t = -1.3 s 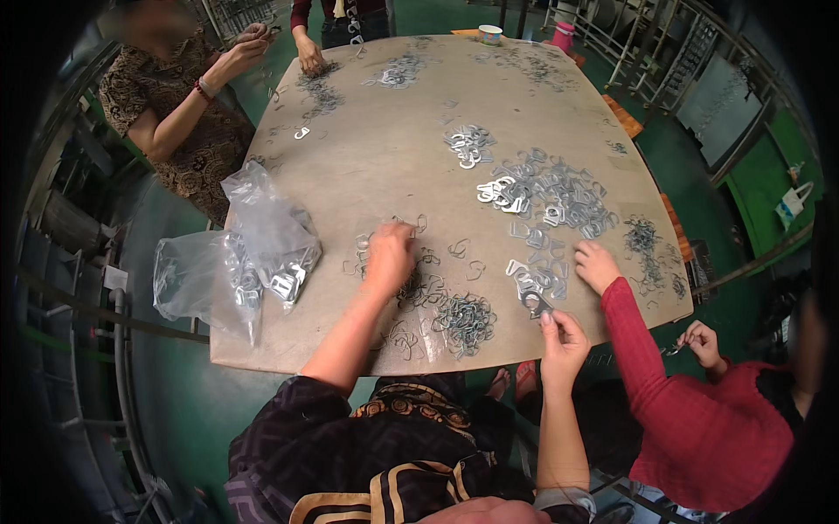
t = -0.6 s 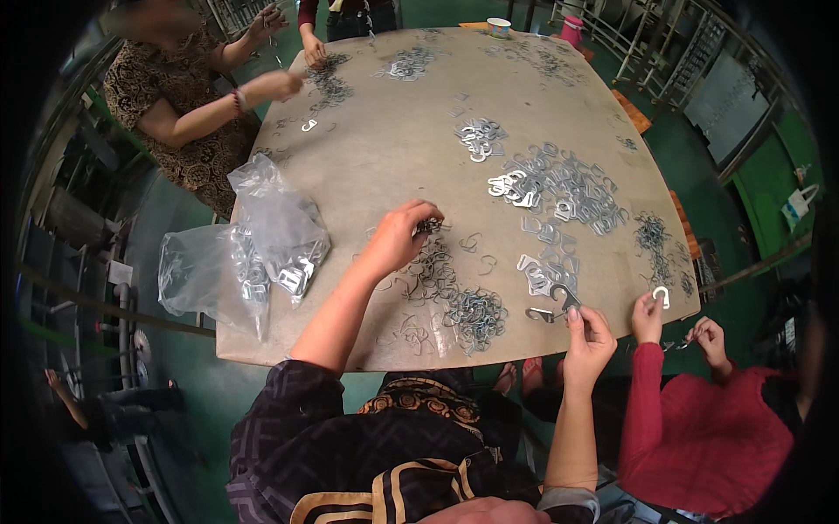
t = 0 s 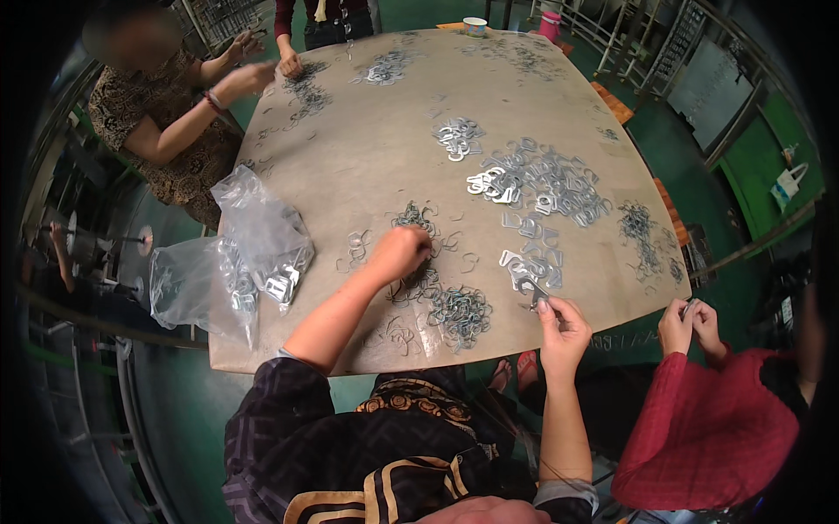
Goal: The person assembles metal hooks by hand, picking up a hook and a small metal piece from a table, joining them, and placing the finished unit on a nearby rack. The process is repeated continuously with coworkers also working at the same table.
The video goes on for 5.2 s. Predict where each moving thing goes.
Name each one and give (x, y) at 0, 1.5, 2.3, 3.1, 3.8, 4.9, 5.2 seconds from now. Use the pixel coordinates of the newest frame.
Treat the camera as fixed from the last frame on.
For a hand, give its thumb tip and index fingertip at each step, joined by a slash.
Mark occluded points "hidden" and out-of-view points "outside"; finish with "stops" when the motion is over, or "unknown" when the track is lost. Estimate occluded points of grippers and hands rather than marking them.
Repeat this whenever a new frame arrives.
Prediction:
chain of linked metal hooks: (537, 293) (493, 328) (536, 339) (551, 347) (553, 330) (505, 334) (486, 327)
flat metal hook: hidden (545, 262) (544, 324) (560, 338) (565, 318) hidden hidden
left hand: (425, 251)/(421, 248) (491, 313)/(490, 308) (535, 344)/(533, 335) (526, 329)/(526, 319) (442, 252)/(437, 251) (499, 313)/(496, 308) (483, 314)/(480, 311)
right hand: (540, 305)/(544, 300) (537, 265)/(546, 257) (550, 328)/(548, 317) (567, 344)/(565, 335) (565, 327)/(568, 315) (561, 305)/(563, 298) (549, 278)/(559, 269)

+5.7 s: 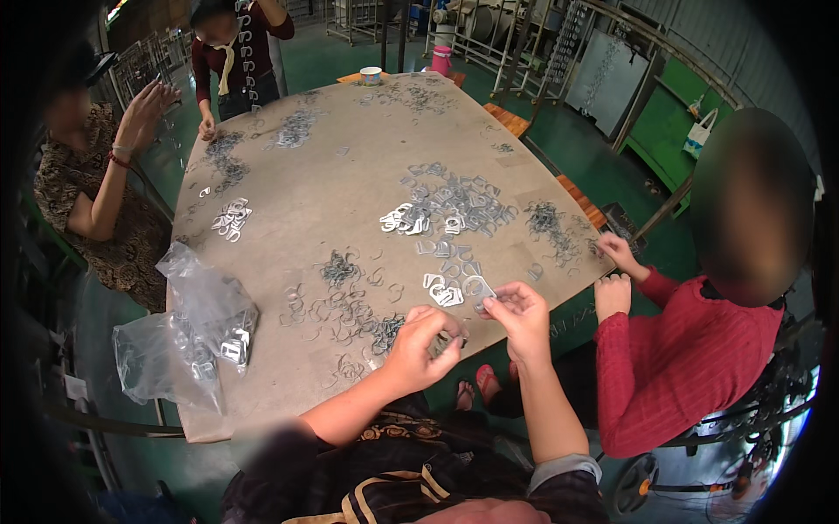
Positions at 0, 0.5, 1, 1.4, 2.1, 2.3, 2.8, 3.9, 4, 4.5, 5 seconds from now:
chain of linked metal hooks: (452, 343) (480, 333) (495, 306) (472, 301) (460, 305) (459, 306) (475, 328) (479, 406) (479, 410) (477, 403) (473, 398)
flat metal hook: (478, 291) (483, 312) (503, 288) (484, 282) hidden hidden hidden hidden hidden hidden hidden
left hand: (455, 343)/(452, 338) (472, 345)/(473, 339) (372, 283)/(372, 282) (423, 285)/(421, 280) (464, 287)/(461, 279) (457, 283)/(455, 278) (482, 325)/(481, 316) (452, 378)/(451, 373) (382, 305)/(377, 295) (328, 287)/(338, 280) (338, 310)/(335, 306)
right hand: (485, 297)/(491, 292) (489, 323)/(496, 317) (509, 299)/(517, 293) (491, 297)/(499, 275) (475, 294)/(490, 260) (500, 273)/(504, 263) (479, 285)/(488, 282) (505, 406)/(509, 399) (503, 409)/(506, 402) (492, 406)/(494, 399) (484, 402)/(485, 390)

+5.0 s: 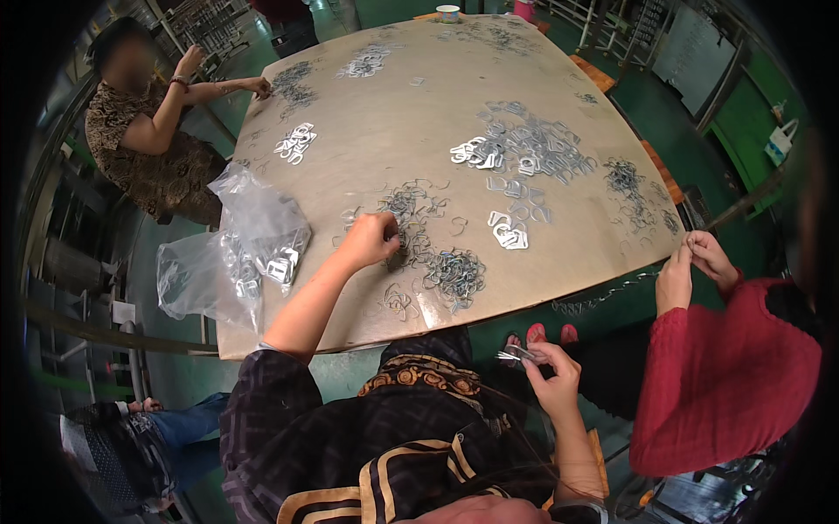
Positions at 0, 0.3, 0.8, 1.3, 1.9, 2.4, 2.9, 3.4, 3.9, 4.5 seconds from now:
chain of linked metal hooks: (516, 354) (514, 344) (523, 344) (520, 350) (508, 359) (511, 336) (523, 333) stops
flat metal hook: hidden hidden hidden hidden (516, 232) (532, 307) (530, 321) (536, 330) (532, 328) hidden
left hand: (393, 239)/(390, 235) (470, 320)/(470, 314) (516, 349)/(514, 342) (521, 355)/(521, 348) (511, 363)/(512, 357) (513, 342)/(514, 332) (516, 348)/(518, 340) (483, 289)/(485, 282) (462, 235)/(458, 234) (515, 343)/(517, 334)
right hand: (527, 361)/(531, 348) (521, 352)/(531, 333) (522, 353)/(537, 330) (530, 356)/(547, 333) (531, 245)/(526, 230) (543, 311)/(540, 296) (541, 334)/(541, 312) (547, 342)/(547, 326) (539, 339)/(543, 315) (527, 343)/(548, 308)

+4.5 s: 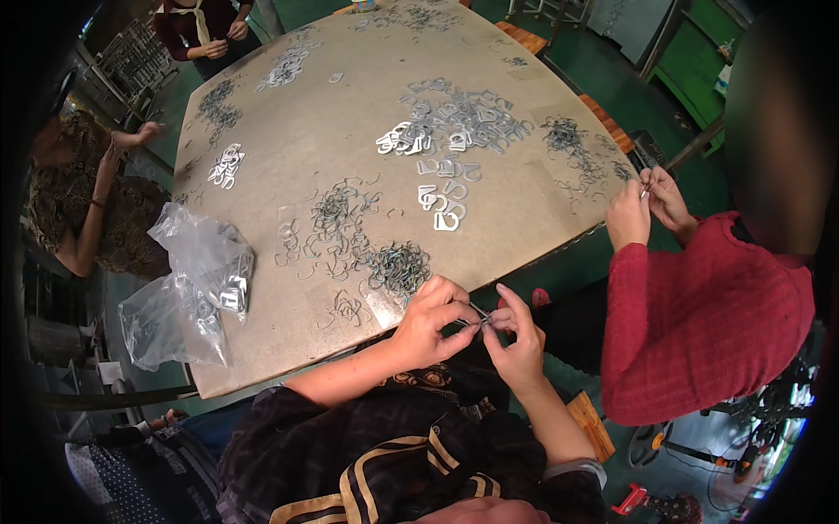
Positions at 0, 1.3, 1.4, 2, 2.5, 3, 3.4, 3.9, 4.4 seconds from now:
chain of linked metal hooks: (477, 318) (457, 321) (463, 319) (485, 327) (482, 323) (492, 318) (485, 327) (473, 331) (484, 315)
pile of flat metal hooks: (455, 122) (455, 122) (455, 122) (459, 120) (465, 146) (471, 164) (462, 158) stops
left hand: (472, 329)/(471, 321) (466, 324)/(465, 317) (467, 324)/(465, 317) (422, 152)/(411, 137) (442, 96)/(422, 86) (470, 122)/(458, 112) (480, 186)/(477, 170) (319, 194)/(320, 195) (471, 326)/(470, 317)
right hand: (486, 326)/(500, 287) (477, 274)/(483, 280) (483, 289)/(487, 294) (501, 331)/(507, 329) (500, 336)/(505, 330) (506, 320)/(511, 314) (506, 333)/(513, 329) (489, 334)/(494, 325) (487, 322)/(493, 316)

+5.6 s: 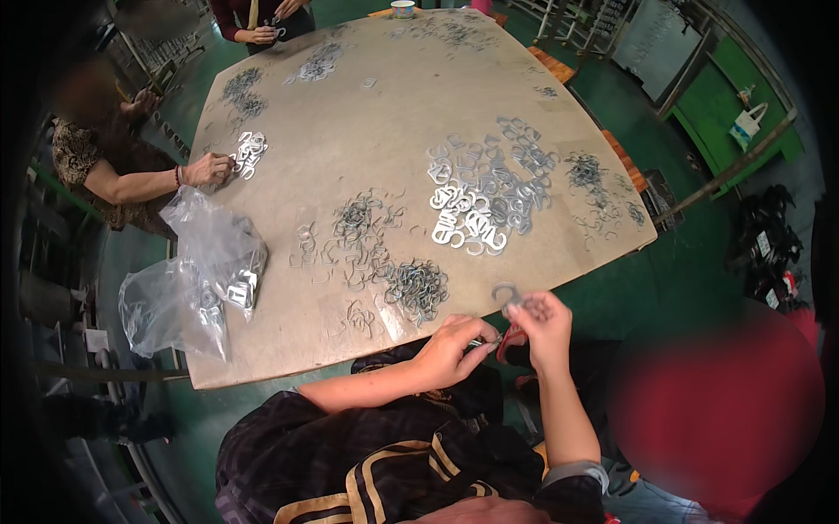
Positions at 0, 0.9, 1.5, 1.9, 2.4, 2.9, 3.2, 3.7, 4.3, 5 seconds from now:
flat metal hook: (507, 297) (498, 342) hidden hidden hidden hidden hidden hidden hidden hidden
flat metal hook: hidden hidden hidden hidden hidden (502, 240) (496, 289) (487, 329) (489, 332) hidden
left hand: (489, 349)/(490, 341) (326, 287)/(325, 286) (467, 355)/(469, 347) (481, 353)/(483, 344) (485, 360)/(487, 354) (482, 364)/(484, 357) (479, 350)/(479, 344) (474, 352)/(476, 343) (314, 240)/(313, 244) (457, 346)/(457, 339)
right hand: (512, 305)/(519, 300) (507, 351)/(509, 345) (490, 353)/(505, 326) (493, 353)/(508, 327) (517, 306)/(520, 284) (506, 247)/(507, 237) (504, 289)/(511, 285) (494, 336)/(499, 335) (500, 340)/(505, 338) (482, 346)/(495, 323)

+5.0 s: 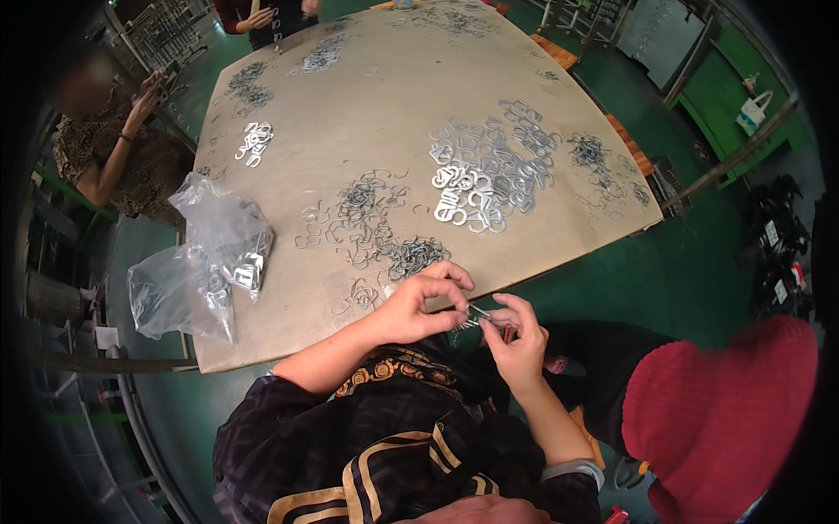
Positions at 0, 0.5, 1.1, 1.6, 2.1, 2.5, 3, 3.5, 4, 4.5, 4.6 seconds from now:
chain of linked metal hooks: (473, 317) (479, 320) (475, 329) (475, 318) (479, 319) (470, 317) (477, 322) (476, 328) (476, 334) stops
flat metal hook: hidden hidden (500, 218) (490, 293) (494, 308) (488, 308) hidden hidden hidden hidden hidden
flat metal hook: hidden hidden hidden hidden hidden hidden hidden hidden (497, 221) (506, 248) (504, 250)
left hand: (458, 319)/(459, 312) (479, 325)/(479, 317) (480, 337)/(482, 328) (481, 328)/(481, 320) (399, 277)/(401, 269) (316, 232)/(314, 234) (466, 329)/(468, 324) (474, 325)/(476, 322) (482, 342)/(483, 335) stops
right hand: (485, 321)/(497, 297) (506, 309)/(516, 286) (502, 223)/(507, 206) (500, 300)/(502, 286) (504, 319)/(505, 307) (499, 318)/(502, 305) (486, 329)/(494, 301) (490, 326)/(497, 299) (493, 225)/(502, 211) (504, 248)/(514, 236) (503, 253)/(515, 243)

